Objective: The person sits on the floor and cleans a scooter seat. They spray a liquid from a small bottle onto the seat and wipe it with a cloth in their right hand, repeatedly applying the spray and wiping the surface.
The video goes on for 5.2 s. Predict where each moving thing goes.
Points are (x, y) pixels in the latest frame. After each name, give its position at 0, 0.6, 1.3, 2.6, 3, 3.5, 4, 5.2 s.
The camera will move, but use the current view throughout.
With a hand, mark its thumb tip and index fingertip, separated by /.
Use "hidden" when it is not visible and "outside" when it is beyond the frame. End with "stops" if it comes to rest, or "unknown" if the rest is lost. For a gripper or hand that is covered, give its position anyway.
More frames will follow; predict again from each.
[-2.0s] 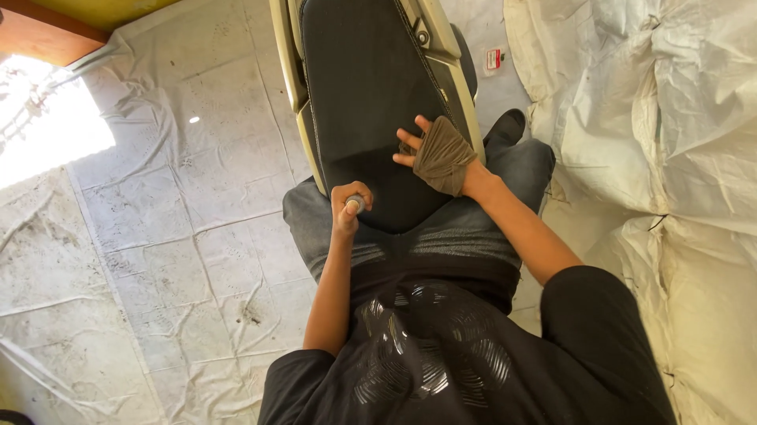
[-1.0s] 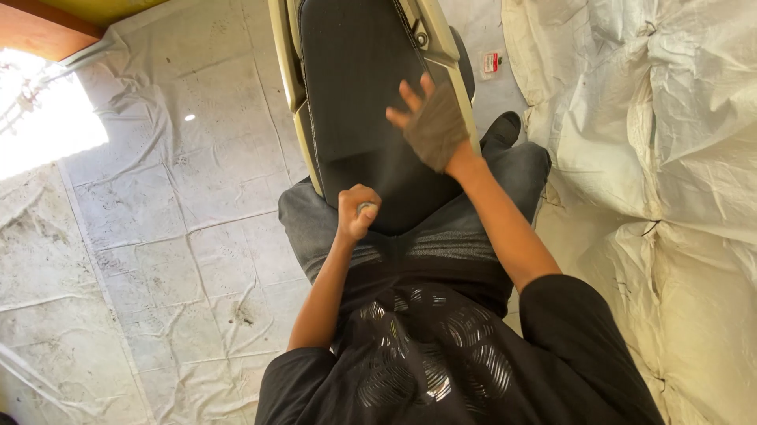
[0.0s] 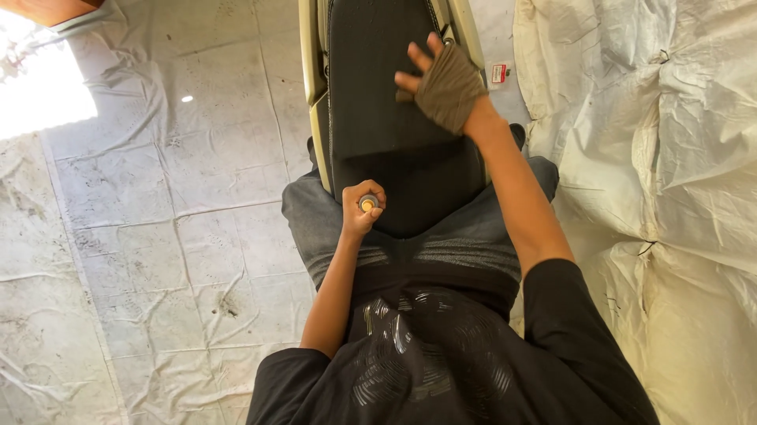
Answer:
brown wiping cloth: (450, 90) (439, 81) (428, 61) (398, 79) (397, 35) (392, 105) (385, 131) (381, 120)
left hand: (384, 216)/(383, 205) (377, 213)/(381, 204) (365, 207)/(379, 200) (371, 212)/(382, 202) (384, 211)/(387, 201) (378, 221)/(388, 203) (366, 216)/(386, 202) (353, 209)/(378, 199)
right hand: (422, 103)/(397, 88) (408, 91)/(384, 71) (392, 73)/(380, 56) (368, 89)/(346, 71) (361, 62)/(345, 39) (369, 121)/(350, 119) (363, 145)/(346, 141) (362, 134)/(335, 127)

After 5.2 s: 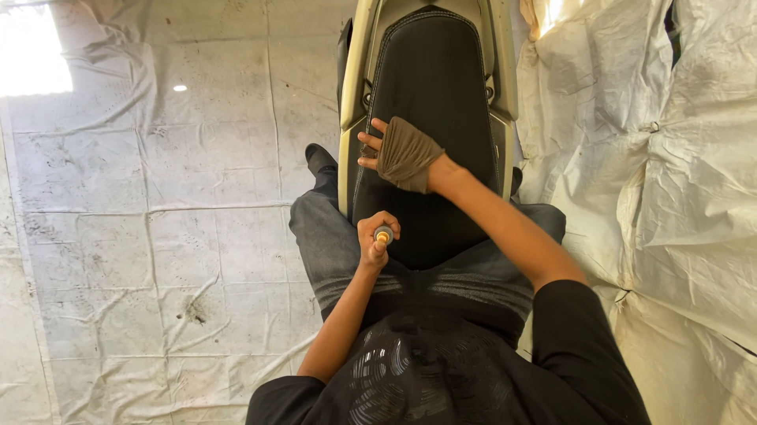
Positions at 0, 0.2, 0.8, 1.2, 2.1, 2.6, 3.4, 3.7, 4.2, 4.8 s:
brown wiping cloth: (407, 156) (431, 83) (439, 87) (437, 149) (456, 125) (469, 105) (449, 172) (465, 124) (460, 173) (461, 177)
left hand: (382, 247)/(399, 234) (383, 247)/(399, 235) (377, 236)/(394, 234) (380, 234)/(393, 234) (373, 231)/(390, 232) (372, 237)/(387, 234) (368, 232)/(384, 229) (372, 226)/(386, 229) (373, 231)/(385, 230) (372, 239)/(384, 233)
right hand: (387, 166)/(361, 156) (393, 102)/(382, 82) (408, 102)/(387, 76) (410, 160)/(388, 151) (422, 128)/(412, 118) (444, 110)/(419, 91) (419, 177)/(402, 167) (428, 137)/(416, 124) (434, 179)/(412, 170) (439, 181)/(413, 171)

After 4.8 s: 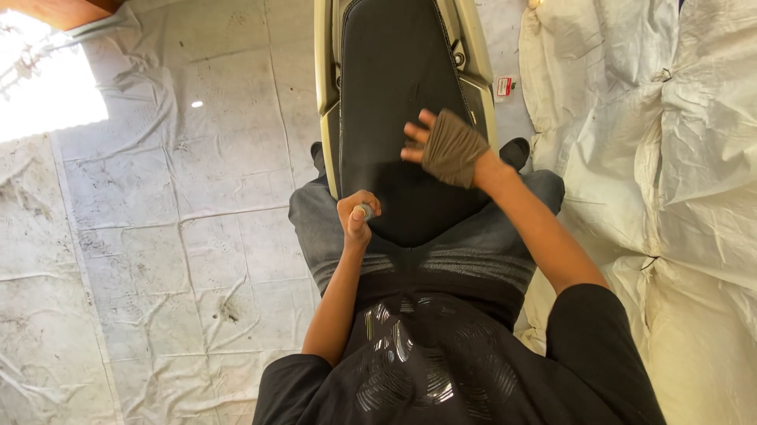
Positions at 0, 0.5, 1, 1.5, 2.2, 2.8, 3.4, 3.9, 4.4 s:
brown wiping cloth: (453, 150) (461, 161) (453, 164) (455, 158) (446, 173) (451, 176) (465, 174) (456, 154) (472, 111)
left hand: (356, 214)/(374, 211) (359, 211)/(375, 212) (363, 214)/(378, 212) (368, 217)/(379, 215) (368, 215)/(379, 213) (367, 213)/(377, 213) (374, 214)/(379, 213) (384, 219)/(384, 216) (386, 225)/(387, 218)
right hand: (431, 156)/(404, 150) (442, 169)/(412, 162) (432, 171)/(406, 160) (429, 163)/(405, 148) (428, 186)/(401, 175) (430, 184)/(405, 173) (442, 176)/(420, 164) (432, 158)/(413, 140) (443, 120)/(424, 94)

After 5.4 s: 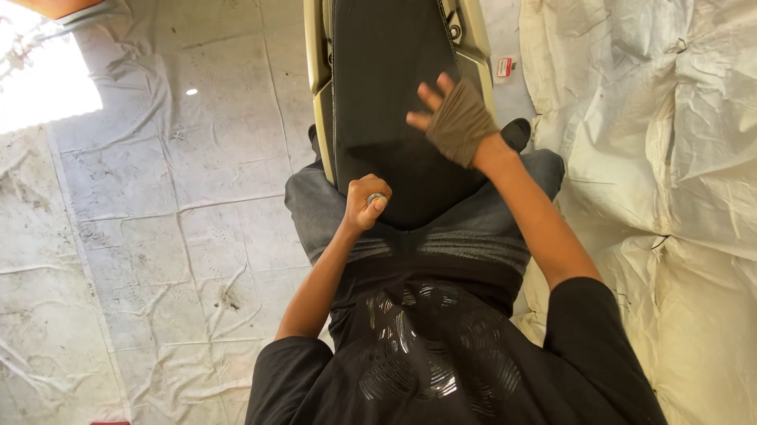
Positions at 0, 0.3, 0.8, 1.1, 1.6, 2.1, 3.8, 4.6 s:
brown wiping cloth: (460, 123) (448, 125) (459, 63) (426, 154) (434, 99) (443, 43) (398, 115) (377, 7)
left hand: (386, 203)/(388, 204) (373, 207)/(385, 205) (379, 217)/(385, 200) (381, 207)/(382, 198) (370, 208)/(380, 199) stops
right hand: (429, 129)/(416, 117) (419, 124)/(407, 109) (422, 65)/(406, 46) (400, 162)/(384, 151) (403, 100)/(391, 80) (414, 38)/(398, 23) (383, 133)/(355, 124) (351, 2)/outside

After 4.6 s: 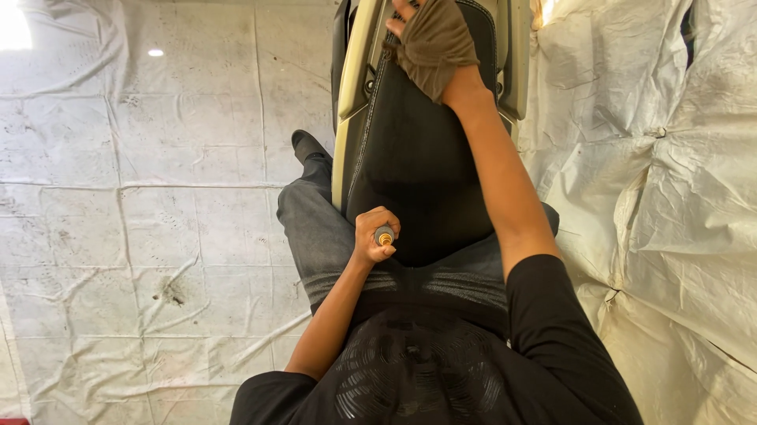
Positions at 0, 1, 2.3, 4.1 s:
small clear spray bottle with gold nozzle: (384, 236) (380, 236) (384, 234) (367, 223)
brown wiping cloth: (434, 47) (390, 175) (423, 191) (391, 139)
left hand: (397, 250)/(396, 234) (388, 255)/(388, 232) (405, 240)/(396, 230) (396, 220)/(386, 215)
right hand: (408, 35)/(400, 4) (362, 177)/(349, 165) (399, 180)/(390, 162) (366, 130)/(351, 115)

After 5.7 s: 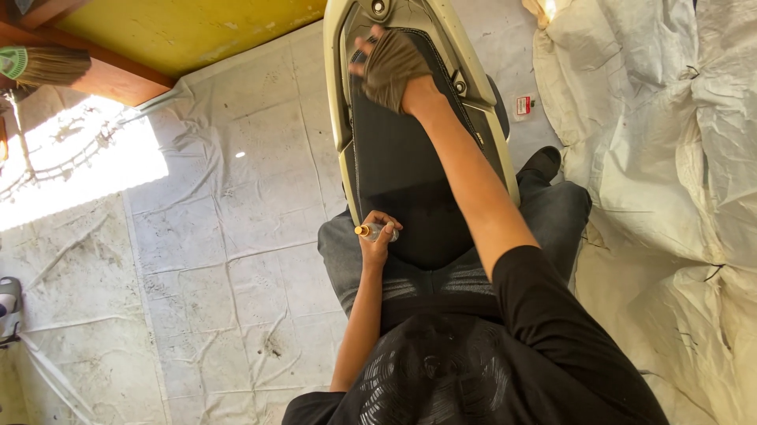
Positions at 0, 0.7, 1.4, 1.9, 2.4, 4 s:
small clear spray bottle with gold nozzle: (377, 231) (379, 231) (362, 212) stops
brown wiping cloth: (394, 71) (415, 96) (392, 129) (395, 128) (409, 122) (388, 101)
left hand: (393, 223)/(390, 221) (402, 230)/(394, 226) (391, 208)/(383, 211) (390, 213)/(383, 217) (387, 214)/(380, 215) (385, 207)/(380, 214)
right hand: (364, 78)/(353, 55) (370, 157)/(368, 141) (378, 162)/(370, 140) (383, 155)/(374, 138) (378, 130)/(371, 114) (362, 111)/(348, 91)

